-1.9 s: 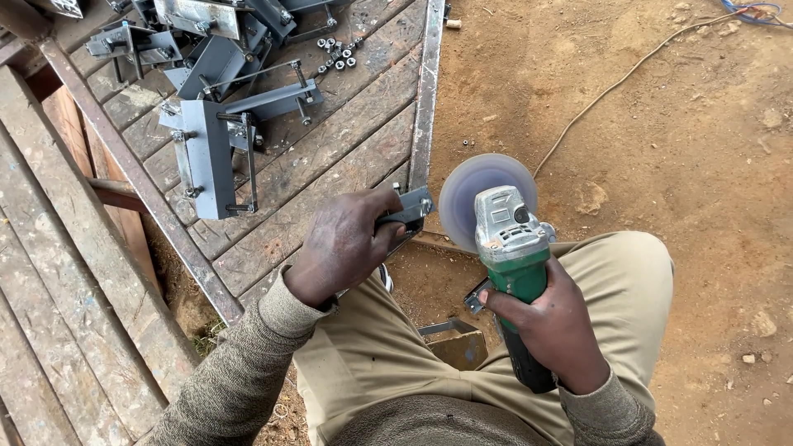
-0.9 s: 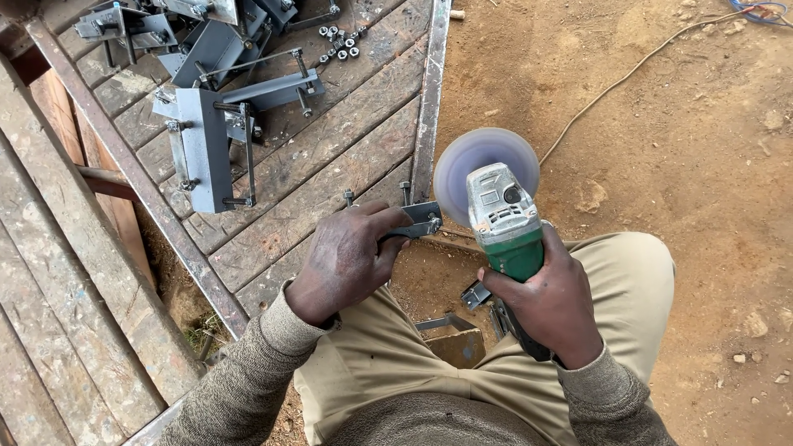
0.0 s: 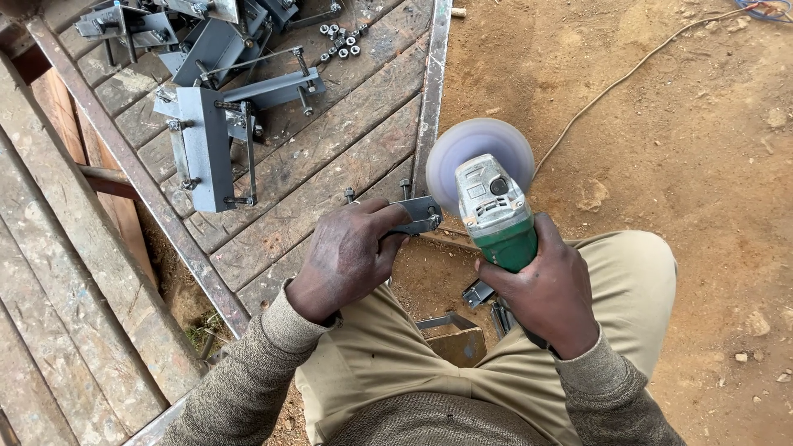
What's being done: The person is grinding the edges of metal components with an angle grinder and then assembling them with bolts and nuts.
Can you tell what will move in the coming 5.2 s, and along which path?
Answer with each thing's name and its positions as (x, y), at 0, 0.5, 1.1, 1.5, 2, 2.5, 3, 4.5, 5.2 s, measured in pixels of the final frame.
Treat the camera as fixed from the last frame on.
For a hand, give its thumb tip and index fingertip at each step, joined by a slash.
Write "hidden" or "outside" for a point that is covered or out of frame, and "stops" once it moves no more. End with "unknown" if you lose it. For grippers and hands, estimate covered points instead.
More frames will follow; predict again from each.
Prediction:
green angle grinder: (501, 223) (518, 228) (500, 253) (512, 251) (518, 249) (544, 251) (531, 257) (521, 264) (505, 303)
grey metal bracket with bolts: (400, 217) (399, 213) (392, 213) (396, 210) (397, 205) (389, 189) (388, 186) (335, 147) (372, 151)
left hand: (401, 235)/(403, 228) (402, 231)/(407, 219) (400, 230)/(400, 222) (396, 223)/(397, 212) (397, 213)/(396, 203) (396, 199)/(382, 174) (382, 217)/(373, 164) (352, 158)/(343, 169) (392, 199)/(400, 191)
right hand: (478, 263)/(520, 236) (488, 271)/(526, 239) (477, 298)/(504, 268) (486, 295)/(512, 263) (489, 291)/(516, 263) (509, 286)/(520, 257) (501, 298)/(515, 276) (489, 304)/(500, 283) (477, 362)/(479, 344)

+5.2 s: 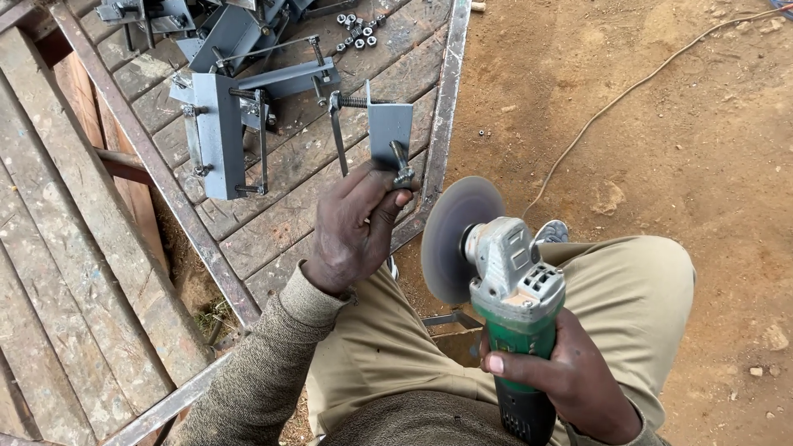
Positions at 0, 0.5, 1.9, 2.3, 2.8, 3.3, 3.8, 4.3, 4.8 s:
green angle grinder: (514, 304) (493, 320) (499, 305) stops
grey metal bracket with bolts: (384, 142) (396, 156) (391, 148) (395, 145) (393, 146) stops
left hand: (403, 192)/(411, 185) (420, 213)/(419, 198) (414, 198)/(419, 181) (417, 190)/(421, 179) (415, 195)/(418, 182) (414, 196)/(417, 182) stops
right hand: (483, 362)/(486, 344) (469, 385)/(475, 369) (482, 367)/(487, 339) (483, 366)/(487, 332) (481, 367)/(484, 323) (483, 362)/(489, 331) (484, 361)/(486, 323) (481, 362)/(487, 335) (480, 364)/(484, 323)

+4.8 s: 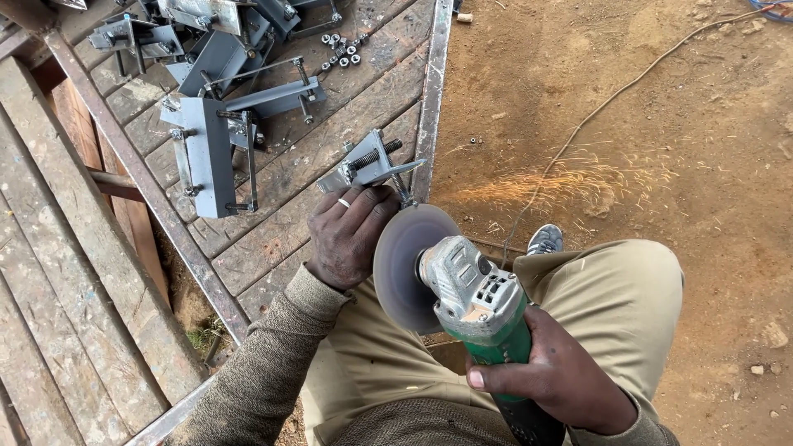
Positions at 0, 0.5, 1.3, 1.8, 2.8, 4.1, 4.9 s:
green angle grinder: (482, 312) (482, 312) (481, 312) (476, 317) (478, 307) (477, 302) (484, 296)
right hand: (466, 377)/(471, 336) (468, 376)/(473, 337) (467, 375)/(466, 329) (463, 380)/(455, 318) (466, 371)/(463, 317) (464, 365)/(458, 309) (468, 358)/(462, 311)

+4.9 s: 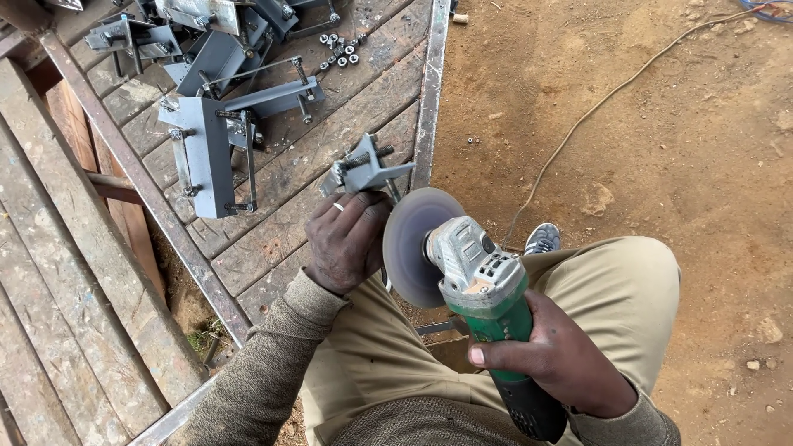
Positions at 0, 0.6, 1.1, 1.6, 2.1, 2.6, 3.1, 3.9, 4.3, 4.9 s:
green angle grinder: (484, 292) (486, 296) (487, 306) (488, 316) (484, 319) (485, 319) (489, 326) (496, 319) (498, 303) (503, 285)
grey metal bracket with bolts: (365, 170) (364, 172) (373, 179) (368, 180) (361, 184) (367, 193) (364, 191) (366, 180) (368, 170) (375, 184)
left hand: (384, 223)/(393, 205) (378, 224)/(388, 211) (385, 229)/(397, 213) (384, 230)/(394, 216) (386, 231)/(389, 210) (385, 236)/(400, 210) (377, 234)/(397, 218) (376, 230)/(389, 222) (383, 212)/(387, 215) (380, 219)/(367, 218)
right hand: (469, 354)/(463, 308) (471, 358)/(460, 306) (479, 376)/(469, 337) (484, 390)/(482, 368) (482, 397)/(473, 370) (478, 393)/(443, 323) (483, 402)/(468, 360) (481, 390)/(481, 366) (481, 361)/(476, 319) (484, 335)/(488, 324)

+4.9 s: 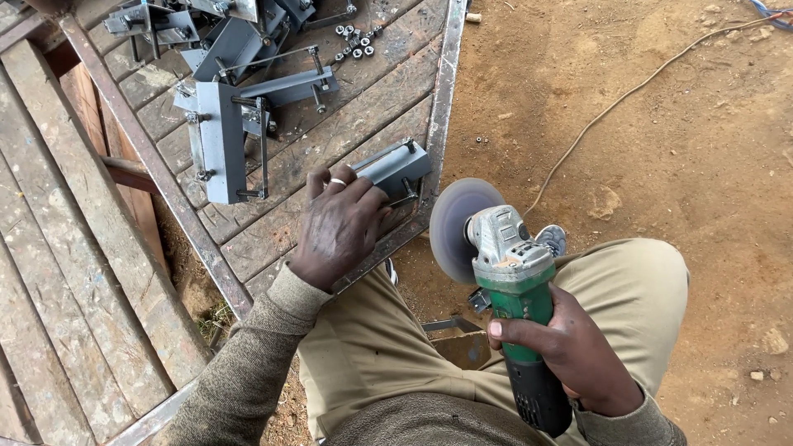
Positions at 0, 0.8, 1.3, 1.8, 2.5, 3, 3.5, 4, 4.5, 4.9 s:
green angle grinder: (512, 278) (491, 241) (489, 233) (485, 230) (480, 227) (491, 225) (496, 228) (500, 235) (499, 239) (514, 242)
grey metal bracket with bolts: (387, 173) (389, 178) (389, 179) (387, 178) (385, 174) (388, 175) (388, 176) (377, 161) (380, 161) (368, 156)
left hand: (390, 209)/(378, 207) (388, 198)/(379, 200) (394, 201)/(385, 204) (388, 197)/(382, 202) (393, 198)/(383, 201) (389, 193)/(381, 199) (397, 202)/(385, 206) (382, 204)/(382, 210) (383, 201)/(386, 210) (362, 164)/(366, 172)
right hand: (491, 327)/(495, 317) (459, 278)/(491, 245) (458, 273)/(495, 238) (459, 273)/(497, 237) (455, 267)/(499, 239) (459, 264)/(502, 233) (463, 269)/(502, 235) (465, 279)/(499, 244) (469, 280)/(489, 258) (480, 282)/(500, 261)

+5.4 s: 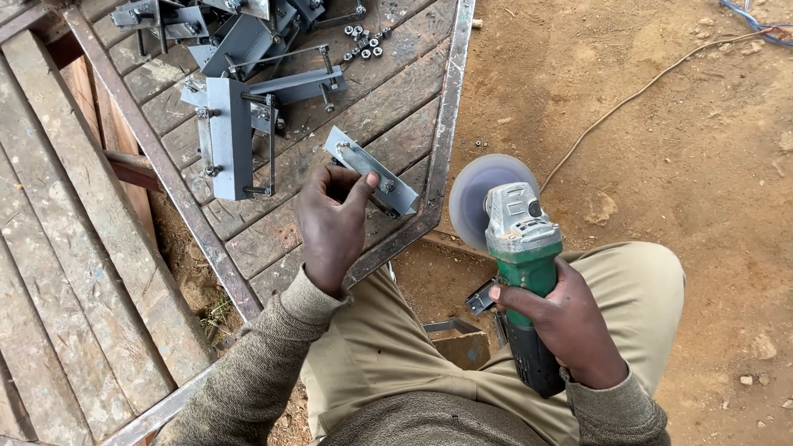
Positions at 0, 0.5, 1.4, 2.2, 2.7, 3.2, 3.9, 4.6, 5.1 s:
green angle grinder: (523, 253) (531, 257) (488, 294) (482, 293) stops
grey metal bracket with bolts: (370, 172) (381, 181) (423, 163) stops
left hand: (374, 176)/(357, 182) (386, 175)/(365, 181) (408, 191)/(401, 190) (400, 194)/(402, 194) (399, 194)/(401, 199) (399, 198)/(397, 205) stops
right hand: (492, 290)/(506, 278) (499, 296)/(510, 279) (473, 357)/(461, 321) (471, 356)/(461, 315) (472, 357)/(455, 324) (472, 358)/(463, 334) (469, 359)/(461, 333) (471, 358)/(466, 339) (468, 354)/(456, 316)

